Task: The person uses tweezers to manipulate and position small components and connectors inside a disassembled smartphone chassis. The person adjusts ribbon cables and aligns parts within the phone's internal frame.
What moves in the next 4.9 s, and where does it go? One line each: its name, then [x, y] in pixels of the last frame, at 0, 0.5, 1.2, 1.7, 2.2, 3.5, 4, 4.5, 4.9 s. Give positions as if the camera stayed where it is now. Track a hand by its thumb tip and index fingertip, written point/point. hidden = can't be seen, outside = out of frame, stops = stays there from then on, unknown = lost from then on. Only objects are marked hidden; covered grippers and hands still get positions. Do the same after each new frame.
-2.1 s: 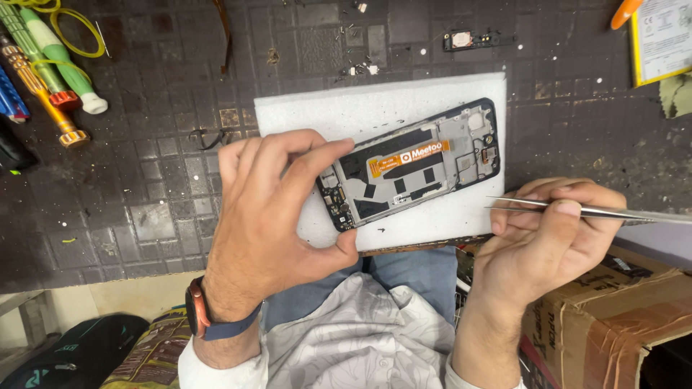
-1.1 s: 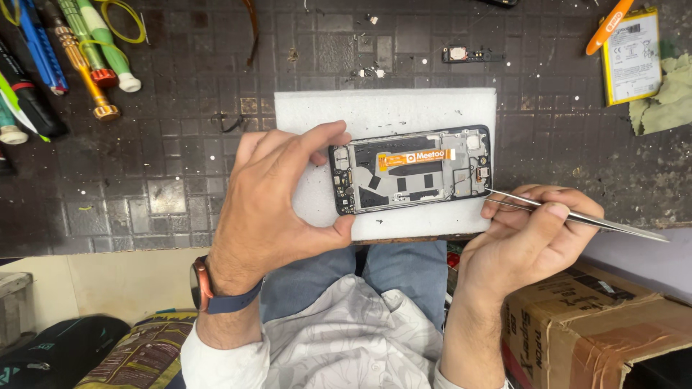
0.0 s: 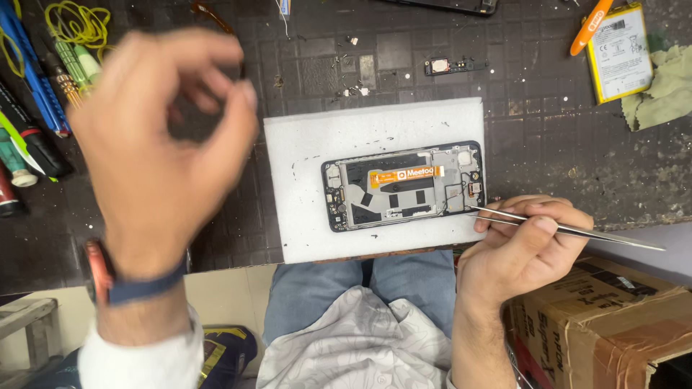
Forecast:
metal tweezers: [567, 230] [565, 233] [570, 234] [574, 233] [427, 336] [386, 238] [387, 237] stops
thin white antenna cable: hidden hidden hidden [357, 252] [361, 275] [378, 243] stops
loose orange ribbon cable: [224, 24] [224, 24] [238, 39] [222, 53] [222, 53] [222, 53] hidden hidden hidden
left hand: [223, 100]/[214, 80] outside/[163, 8] [178, 50]/[182, 67] [297, 210]/[300, 197] [318, 282]/[316, 269] [310, 241]/[313, 229] [314, 245]/[317, 231] stops
right hand: [552, 215]/[533, 217] [548, 219]/[530, 219] [557, 220]/[534, 221] [591, 236]/[540, 236] [390, 297]/[418, 276] [360, 236]/[362, 219] [359, 235]/[359, 226] stops

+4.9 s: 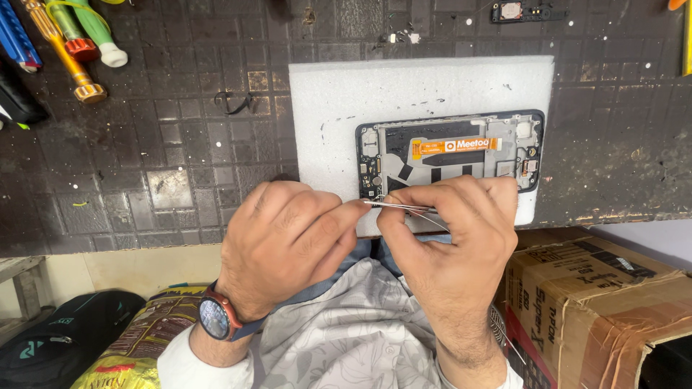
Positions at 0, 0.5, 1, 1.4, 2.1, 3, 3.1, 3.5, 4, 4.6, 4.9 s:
metal tweezers: [432, 210] [431, 209] [433, 210] [438, 213] [437, 213] [432, 220] [430, 221] [431, 244] [418, 246] [460, 243] [466, 249]
thin white antenna cable: [424, 216] [422, 216] [423, 218] [425, 213] [423, 209] [422, 225] [424, 227] [417, 236] [407, 236] [438, 217] [444, 211]
left hand: [349, 223]/[360, 204] [353, 223]/[366, 198] [355, 228]/[368, 201] [357, 223]/[365, 199] [359, 220]/[375, 203] [362, 226]/[370, 202] [362, 226]/[370, 202] [360, 228]/[373, 198] [366, 236]/[382, 197] [357, 216]/[383, 200] [358, 217]/[381, 199]
right hand: [398, 207]/[405, 200] [393, 203]/[402, 198] [398, 206]/[404, 192] [402, 207]/[407, 201] [400, 206]/[405, 200] [402, 215]/[406, 203] [400, 218]/[404, 207] [396, 228]/[406, 217] [382, 233]/[388, 222] [423, 212]/[432, 204] [431, 206]/[441, 204]

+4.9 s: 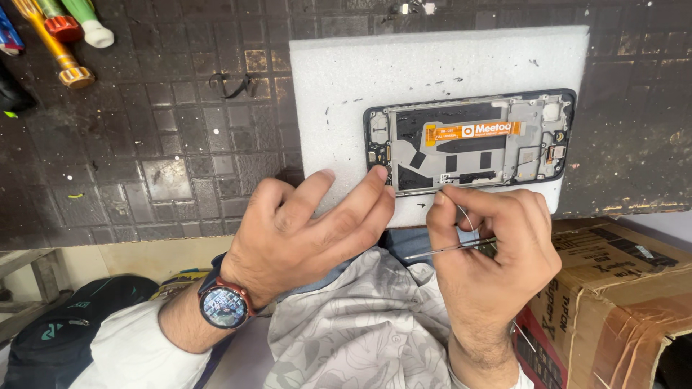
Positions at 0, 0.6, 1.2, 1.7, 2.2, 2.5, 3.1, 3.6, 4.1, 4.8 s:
metal tweezers: [478, 242] [471, 240] [466, 241] [468, 244] [621, 236] [546, 181] [511, 193] [509, 198] [506, 208] [510, 177]
left hand: [362, 208]/[387, 190] [363, 208]/[384, 197] [359, 206]/[384, 194] [346, 212]/[405, 201] [349, 211]/[402, 204] [365, 213]/[400, 204] [361, 209]/[400, 202] [373, 218]/[399, 203] [380, 218]/[398, 201] [379, 216]/[397, 202]
right hand: [440, 197]/[452, 194] [438, 199]/[447, 197] [436, 200]/[446, 197] [429, 206]/[448, 194] [587, 225]/[578, 236] [475, 184]/[484, 173] [435, 190]/[448, 180] [432, 188]/[445, 183] [421, 197]/[434, 191] [436, 189]/[449, 168]

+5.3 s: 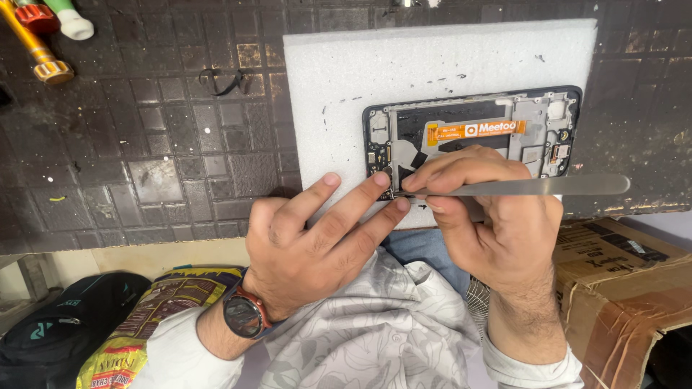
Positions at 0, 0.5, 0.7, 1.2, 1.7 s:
metal tweezers: [512, 188] [512, 186] [511, 185] [496, 206] [502, 160]
right hand: [429, 187]/[447, 172] [429, 187]/[447, 173] [427, 185]/[447, 173] [413, 190]/[424, 183] [414, 179]/[423, 167]

